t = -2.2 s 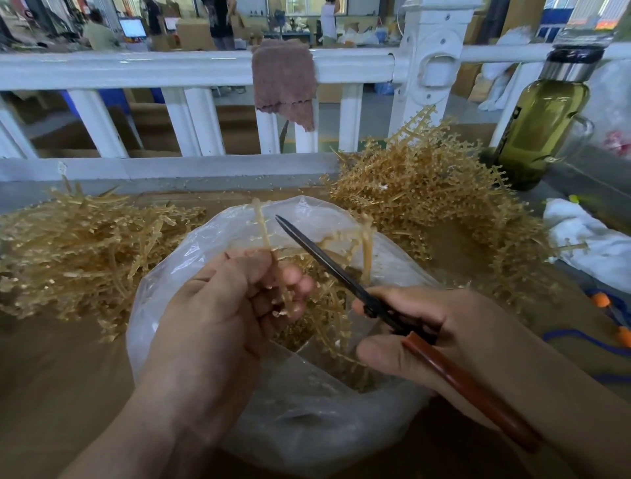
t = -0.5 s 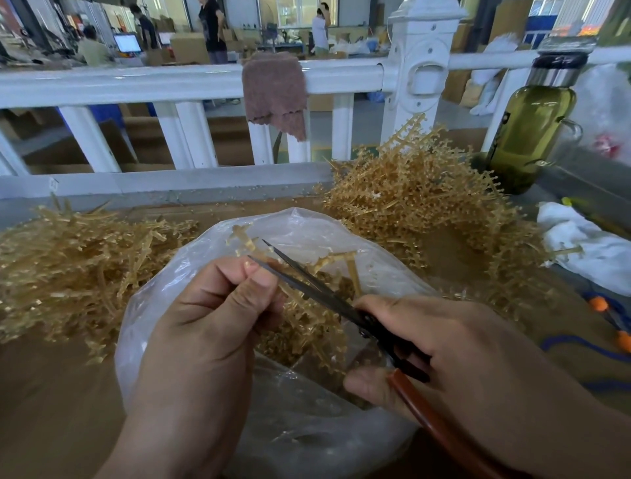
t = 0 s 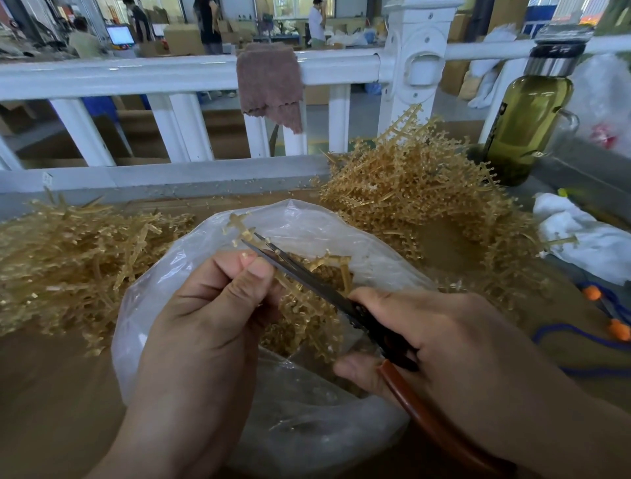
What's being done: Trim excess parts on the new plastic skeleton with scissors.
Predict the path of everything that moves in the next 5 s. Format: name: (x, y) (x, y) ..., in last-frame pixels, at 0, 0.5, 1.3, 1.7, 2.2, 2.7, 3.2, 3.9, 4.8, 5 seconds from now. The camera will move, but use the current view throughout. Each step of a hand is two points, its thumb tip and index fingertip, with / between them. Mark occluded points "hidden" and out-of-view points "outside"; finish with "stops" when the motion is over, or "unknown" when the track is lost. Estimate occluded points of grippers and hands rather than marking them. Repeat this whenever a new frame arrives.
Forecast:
left hand: (276, 267)/(271, 295) (264, 265)/(265, 292) (262, 264)/(265, 285) (262, 263)/(261, 281) (268, 261)/(261, 283) (249, 269)/(260, 273) (251, 263)/(260, 271) (244, 260)/(244, 272) (240, 252)/(237, 269) (250, 250)/(232, 266)
right hand: (335, 366)/(343, 317) (332, 357)/(337, 305) (335, 349)/(339, 302) (334, 349)/(348, 321) (336, 350)/(344, 313) (343, 351)/(349, 317) (334, 356)/(354, 332) (344, 361)/(349, 311) (354, 360)/(356, 315) (350, 362)/(357, 319)

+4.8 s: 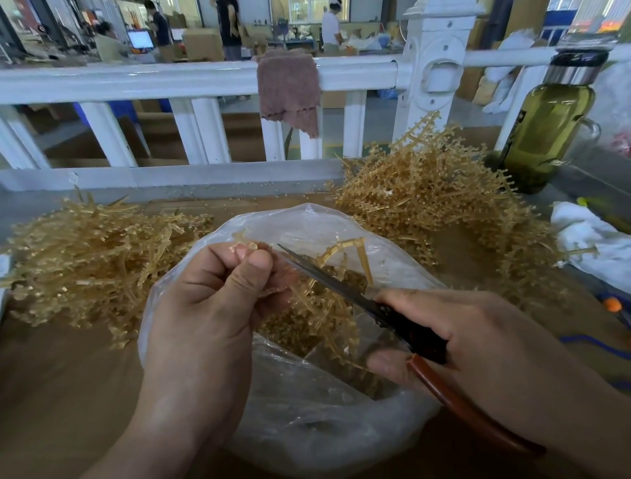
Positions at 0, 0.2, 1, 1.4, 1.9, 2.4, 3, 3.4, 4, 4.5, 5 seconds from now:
amber branched plastic skeleton: (317, 294) (316, 292) (322, 295) (321, 295) (327, 297) (326, 299) stops
left hand: (263, 255)/(261, 271) (273, 253)/(256, 268) (268, 258)/(268, 270) (267, 259)/(270, 272) (263, 260)/(281, 273) (273, 258)/(277, 261) (273, 264)/(277, 257) (274, 264)/(279, 258) (276, 264)/(279, 264) (273, 266)/(279, 265) (276, 266)/(284, 264)
right hand: (374, 362)/(373, 319) (370, 365)/(374, 323) (369, 358)/(391, 343) (367, 353)/(396, 348) (369, 359)/(382, 330) (370, 364)/(371, 321) (365, 361)/(358, 307) (366, 356)/(382, 340) (361, 358)/(391, 357) (362, 357)/(396, 359) (357, 353)/(378, 349)

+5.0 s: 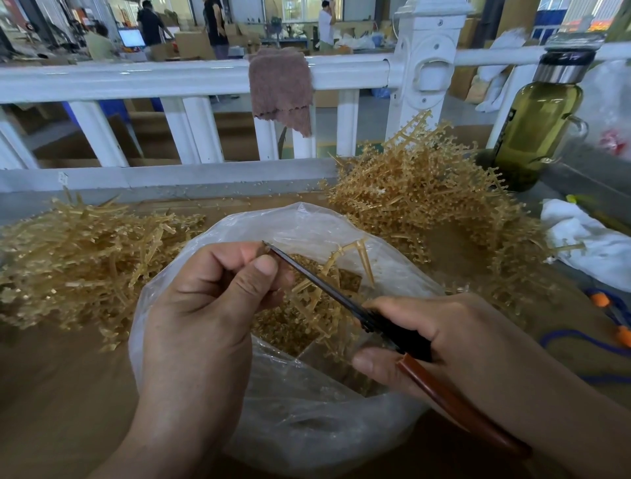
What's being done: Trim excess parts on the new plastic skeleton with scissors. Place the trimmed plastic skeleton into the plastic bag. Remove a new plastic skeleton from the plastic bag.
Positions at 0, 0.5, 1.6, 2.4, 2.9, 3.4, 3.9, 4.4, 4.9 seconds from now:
scissors with red-brown handles: (386, 330) (384, 333) hidden hidden (420, 270) (413, 302) (416, 301) (407, 305) (414, 305)
amber branched plastic skeleton: (319, 300) (317, 299) hidden hidden (294, 280) (285, 276) (286, 278) (285, 288) (283, 276)
right hand: (349, 349)/(370, 345) (350, 350)/(388, 357) unknown

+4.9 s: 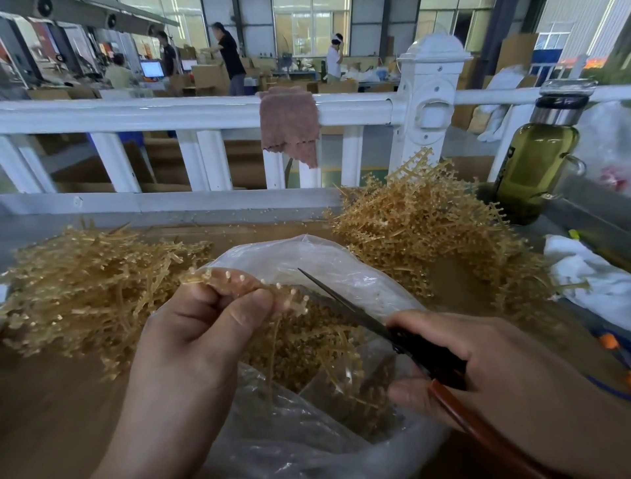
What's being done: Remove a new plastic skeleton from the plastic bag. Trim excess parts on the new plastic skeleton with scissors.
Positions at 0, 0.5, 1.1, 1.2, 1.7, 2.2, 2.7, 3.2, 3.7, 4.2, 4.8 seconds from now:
scissors with red-brown handles: (416, 350) (409, 360) (416, 366) (416, 366) (417, 365) (419, 365) (415, 362) stops
amber branched plastic skeleton: (286, 314) (290, 325) (301, 333) stops
left hand: (264, 292)/(262, 295) (276, 294)/(278, 296) (285, 317)/(287, 301) (307, 320)/(292, 303) (286, 318)/(292, 308) (283, 315)/(286, 307) (282, 308)/(279, 300) (272, 312)/(277, 306) (274, 318)/(281, 309) (277, 317)/(284, 312) (282, 314)/(284, 307)
right hand: (382, 407)/(371, 345) (392, 418)/(369, 342) (395, 416)/(374, 350) (398, 412)/(375, 351) (398, 412)/(383, 362) (395, 408)/(379, 353) (392, 405)/(375, 348) (394, 400)/(379, 359) (390, 408)/(389, 381) (391, 406)/(396, 386) (387, 407)/(395, 384)

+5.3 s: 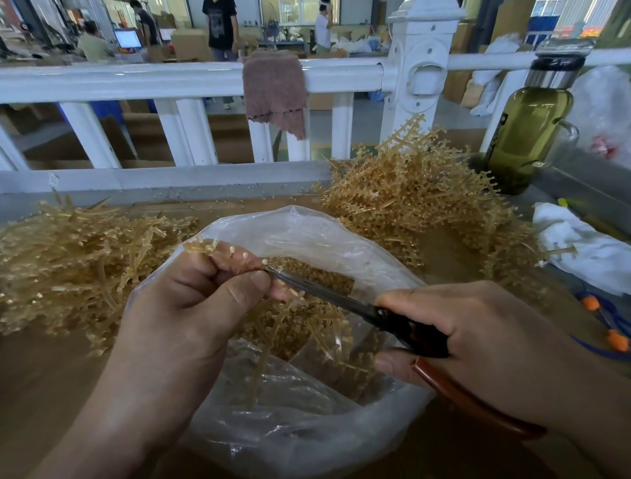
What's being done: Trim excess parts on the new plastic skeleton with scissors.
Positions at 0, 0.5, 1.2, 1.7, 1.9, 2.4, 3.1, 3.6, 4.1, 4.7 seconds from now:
left hand: (269, 283)/(268, 273) (264, 285)/(269, 273) (268, 284)/(265, 278) (266, 280)/(267, 281) (261, 278)/(263, 279) (260, 282)/(270, 280) (258, 283)/(268, 283) (274, 290)/(279, 288) stops
right hand: (374, 370)/(383, 350) (376, 377)/(365, 340) (374, 378)/(381, 347) (375, 367)/(378, 344) (374, 367)/(391, 350) (373, 369)/(380, 343) (377, 366)/(376, 336) (374, 366)/(367, 331) (379, 364)/(397, 349) (376, 359)/(376, 330)

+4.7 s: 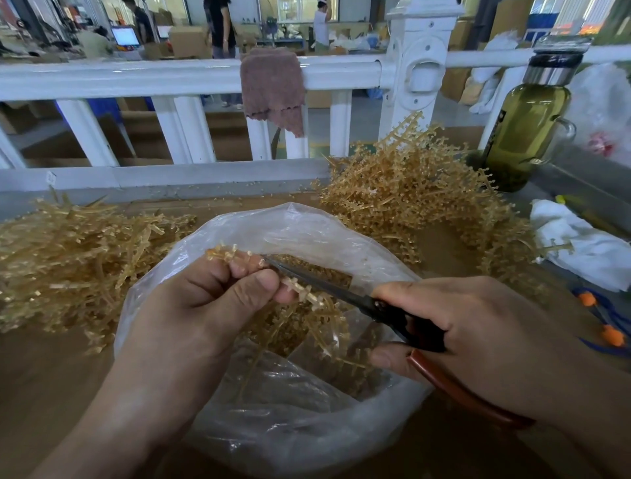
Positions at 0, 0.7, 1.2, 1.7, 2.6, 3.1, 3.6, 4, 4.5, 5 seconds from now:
amber branched plastic skeleton: (296, 298) (301, 305) (303, 305) (299, 303) (308, 307) stops
left hand: (269, 281)/(278, 283) (291, 290)/(286, 292) (280, 285)/(282, 288) (267, 273)/(287, 285) (285, 281)/(298, 283) (284, 285)/(301, 277) (268, 264)/(294, 287) (272, 267)/(297, 293) (278, 272)/(308, 295) (282, 270)/(293, 288)
right hand: (373, 354)/(373, 325) (377, 359)/(368, 312) (377, 355)/(382, 339) (372, 358)/(387, 339) (374, 358)/(372, 334) (376, 356)/(395, 342) (369, 360)/(389, 342) (368, 356)/(381, 334) stops

